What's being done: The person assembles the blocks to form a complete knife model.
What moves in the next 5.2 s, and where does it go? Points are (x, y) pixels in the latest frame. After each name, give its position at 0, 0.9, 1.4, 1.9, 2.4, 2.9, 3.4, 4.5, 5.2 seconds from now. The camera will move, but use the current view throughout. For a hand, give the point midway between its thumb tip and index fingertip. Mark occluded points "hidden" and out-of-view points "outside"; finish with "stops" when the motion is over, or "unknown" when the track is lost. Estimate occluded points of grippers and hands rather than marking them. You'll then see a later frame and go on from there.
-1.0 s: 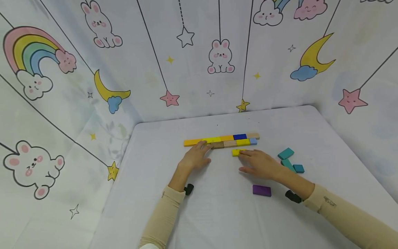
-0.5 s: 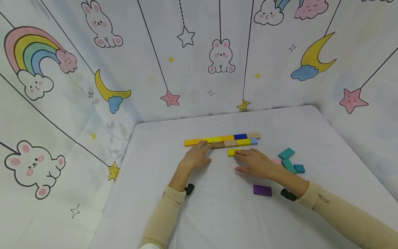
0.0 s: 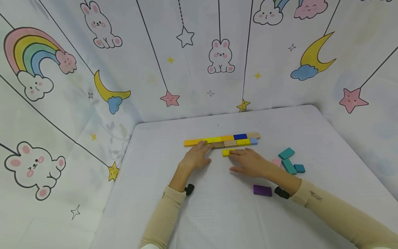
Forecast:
yellow rectangular block: (229, 153) (223, 153) (220, 151) (219, 151) (218, 151) (218, 151) hidden (219, 151) (219, 151)
right hand: (231, 163) (225, 163) (222, 162) stops

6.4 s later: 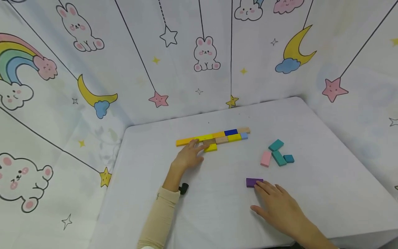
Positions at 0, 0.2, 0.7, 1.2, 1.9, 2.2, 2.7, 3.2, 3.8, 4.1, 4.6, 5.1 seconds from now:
purple rectangular block: (254, 183) (255, 183) (254, 181) (254, 181) (250, 178) (247, 174) (242, 167) (235, 160) (231, 155) (230, 153) (226, 151) (223, 147)
right hand: (255, 199) (255, 200) (253, 198) (252, 199) (250, 196) (248, 192) (243, 184) (237, 174) (233, 169) (231, 166) (227, 163) (224, 159)

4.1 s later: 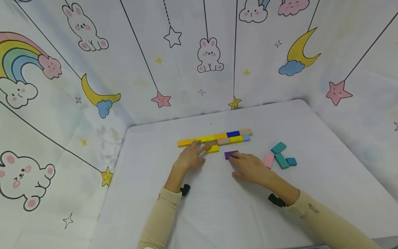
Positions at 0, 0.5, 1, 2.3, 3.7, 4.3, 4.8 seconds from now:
purple rectangular block: (232, 155) (229, 152) (226, 149) stops
right hand: (233, 168) (230, 165) (227, 161) (227, 158) (257, 160) (273, 168) (277, 176)

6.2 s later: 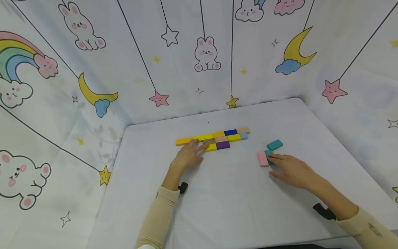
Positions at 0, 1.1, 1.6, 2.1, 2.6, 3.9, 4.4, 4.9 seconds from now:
teal rectangular block: (271, 156) (259, 152) (256, 151) (248, 150) (243, 149) (239, 147) stops
pink rectangular block: (263, 159) (255, 159) (251, 161) (248, 161) stops
right hand: (271, 167) (260, 162) (257, 160) (250, 161) (247, 161) (242, 156) stops

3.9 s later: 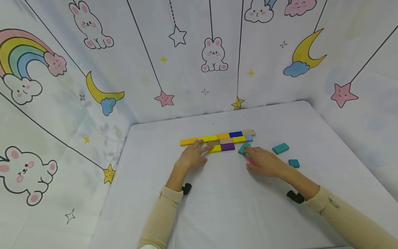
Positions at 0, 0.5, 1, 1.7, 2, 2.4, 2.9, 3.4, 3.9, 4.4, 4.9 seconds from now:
right hand: (247, 158) (246, 160) (245, 159) (240, 158) (239, 157) (236, 157) (235, 156) (236, 154) (242, 156) (254, 164) (256, 174)

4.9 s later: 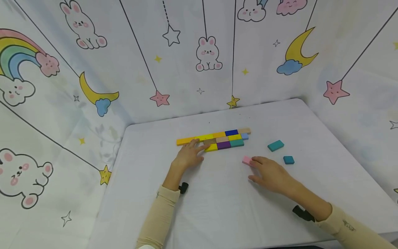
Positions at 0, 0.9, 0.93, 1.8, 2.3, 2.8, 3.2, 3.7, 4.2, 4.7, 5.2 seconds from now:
pink rectangular block: (250, 161) (247, 161) (246, 161) (237, 159) (233, 158) (228, 157) (224, 157) (221, 156) (216, 156) (214, 155) (212, 155)
right hand: (252, 171) (246, 172) (245, 172) (237, 169) (232, 169) (228, 169) (225, 168) (222, 168) (218, 168) (215, 168) (213, 166)

